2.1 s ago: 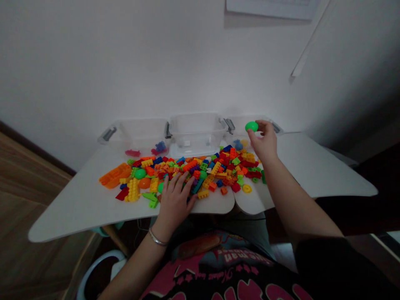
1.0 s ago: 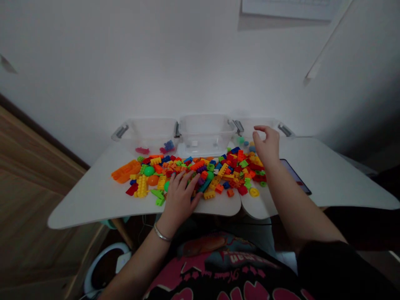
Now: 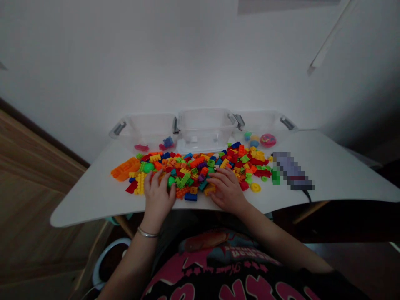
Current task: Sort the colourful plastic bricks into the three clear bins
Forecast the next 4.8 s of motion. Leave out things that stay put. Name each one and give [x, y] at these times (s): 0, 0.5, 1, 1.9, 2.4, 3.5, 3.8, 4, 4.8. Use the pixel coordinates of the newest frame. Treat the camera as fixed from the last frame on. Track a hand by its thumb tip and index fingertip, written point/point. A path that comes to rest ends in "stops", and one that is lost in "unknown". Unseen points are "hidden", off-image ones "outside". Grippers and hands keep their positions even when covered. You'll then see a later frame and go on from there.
green plastic egg: [171, 181] [170, 180] [167, 177] [209, 179] [272, 133] [244, 140] stops
left hand: [173, 183]/[170, 173] [173, 182]/[168, 173] [167, 180]/[163, 167] [207, 181]/[206, 165] [193, 188]/[196, 176] [191, 186]/[191, 171] [191, 187]/[189, 172] [179, 182]/[177, 167] [156, 179]/[152, 170]
right hand: [210, 192]/[206, 182] [209, 194]/[204, 182] [209, 195]/[203, 183] [208, 184]/[203, 170] [262, 137]/[275, 125] [255, 124]/[255, 121] [247, 156]/[248, 143] [241, 173]/[241, 161] [235, 176]/[233, 165]

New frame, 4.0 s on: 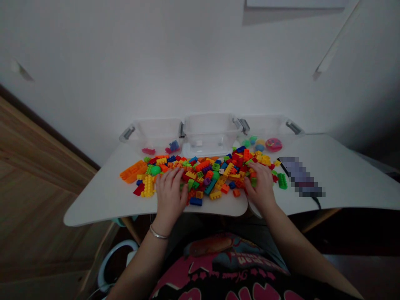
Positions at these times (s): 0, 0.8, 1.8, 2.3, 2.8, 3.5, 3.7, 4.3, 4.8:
orange plastic egg: [160, 178] [160, 178] [209, 183] [237, 177] [294, 150] [270, 138] [255, 152] stops
left hand: [185, 184]/[183, 170] [163, 181]/[159, 172] [208, 189]/[203, 178] [204, 188]/[201, 173] [202, 187]/[197, 170] [201, 188]/[198, 173] [201, 187]/[199, 173] [200, 188]/[198, 173] [206, 193]/[204, 175]
right hand: [247, 177]/[247, 164] [241, 180]/[238, 168] [226, 188]/[222, 175] [228, 180]/[227, 170] [274, 150]/[284, 141] [260, 133]/[261, 132] [259, 133]/[261, 137] [229, 163]/[226, 160] [216, 179]/[215, 173]

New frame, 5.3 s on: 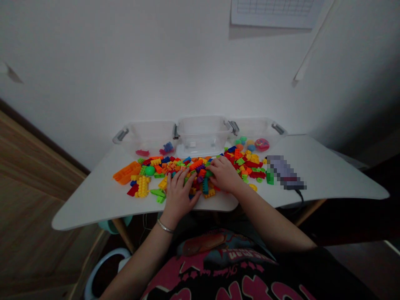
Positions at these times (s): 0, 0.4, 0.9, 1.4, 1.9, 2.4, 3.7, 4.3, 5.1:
green plastic egg: [209, 174] [209, 174] [209, 174] [208, 173] [209, 173] [210, 172] [251, 130] [245, 146] [245, 146]
left hand: [198, 189]/[196, 173] [207, 195]/[208, 179] [208, 190]/[205, 177] [212, 193]/[207, 175] [211, 190]/[206, 174] [211, 190]/[206, 173] [196, 187]/[192, 172] [199, 187]/[194, 171] [153, 175]/[152, 166]
right hand: [211, 176]/[207, 169] [210, 176]/[207, 169] [208, 176]/[208, 168] [207, 176]/[209, 168] [208, 176]/[209, 169] [208, 176]/[209, 169] [250, 130]/[254, 129] [252, 129]/[254, 126] [220, 178]/[215, 173]

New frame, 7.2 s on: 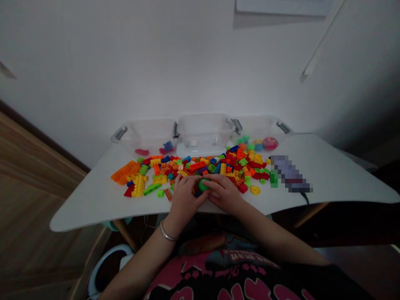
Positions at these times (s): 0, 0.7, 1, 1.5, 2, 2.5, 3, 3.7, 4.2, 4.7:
green plastic egg: [204, 184] [244, 152] [269, 121] [257, 134] [254, 143] stops
yellow round piece: [254, 190] [254, 190] [254, 190] [254, 190] [254, 190] [254, 190] [255, 188] [256, 187] [256, 177] [218, 179]
left hand: [206, 189]/[203, 179] [200, 189]/[197, 173] [199, 188]/[196, 173] [198, 188]/[196, 174] [198, 188]/[196, 174] [198, 188]/[196, 173] [198, 188]/[196, 173] [198, 188]/[196, 173] [196, 186]/[193, 172] [212, 182]/[216, 172]
right hand: [208, 191]/[201, 182] [240, 156]/[247, 146] [263, 122]/[271, 116] [257, 131]/[259, 133] [254, 131]/[254, 124] [248, 174]/[246, 170] [251, 188]/[253, 186] [252, 190]/[250, 182] [251, 178]/[253, 173] [218, 182]/[217, 175]

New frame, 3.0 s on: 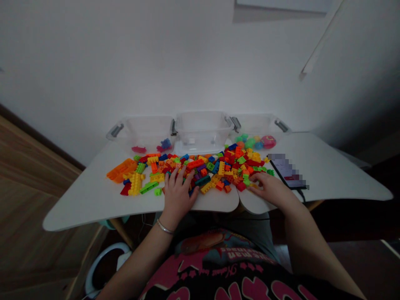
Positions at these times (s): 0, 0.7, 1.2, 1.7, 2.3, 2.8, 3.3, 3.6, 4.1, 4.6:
yellow round piece: [253, 186] [254, 185] [254, 175] [216, 177] [140, 131] [151, 131] [151, 138] [151, 142] [150, 150] [150, 150]
left hand: [196, 186]/[194, 172] [196, 186]/[194, 172] [194, 184]/[191, 170] [211, 180]/[215, 171] [146, 137]/[125, 122] [153, 134]/[152, 131] [154, 131]/[155, 132] [159, 138]/[159, 132] [194, 170]/[197, 162] [192, 168]/[193, 163]
right hand: [249, 186]/[251, 184] [250, 188]/[249, 180] [250, 176]/[252, 171] [216, 181]/[216, 173] [212, 188]/[208, 176] stops

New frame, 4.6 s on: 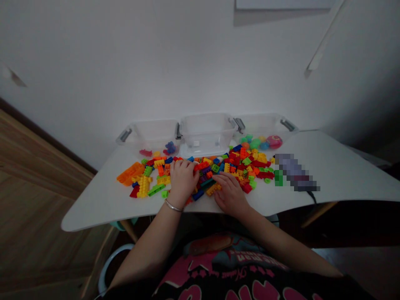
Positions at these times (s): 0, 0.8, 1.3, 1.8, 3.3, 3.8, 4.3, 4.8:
long orange brick: [202, 166] [189, 123] [199, 131] [197, 146] stops
left hand: [197, 170]/[198, 165] [186, 132]/[184, 126] [196, 132]/[195, 129] unknown
right hand: [217, 191]/[211, 177] [217, 192]/[209, 179] [216, 191]/[209, 185] [215, 191]/[210, 187] [218, 189]/[212, 179] [217, 189]/[212, 180] [213, 191]/[211, 187] [213, 191]/[211, 182]

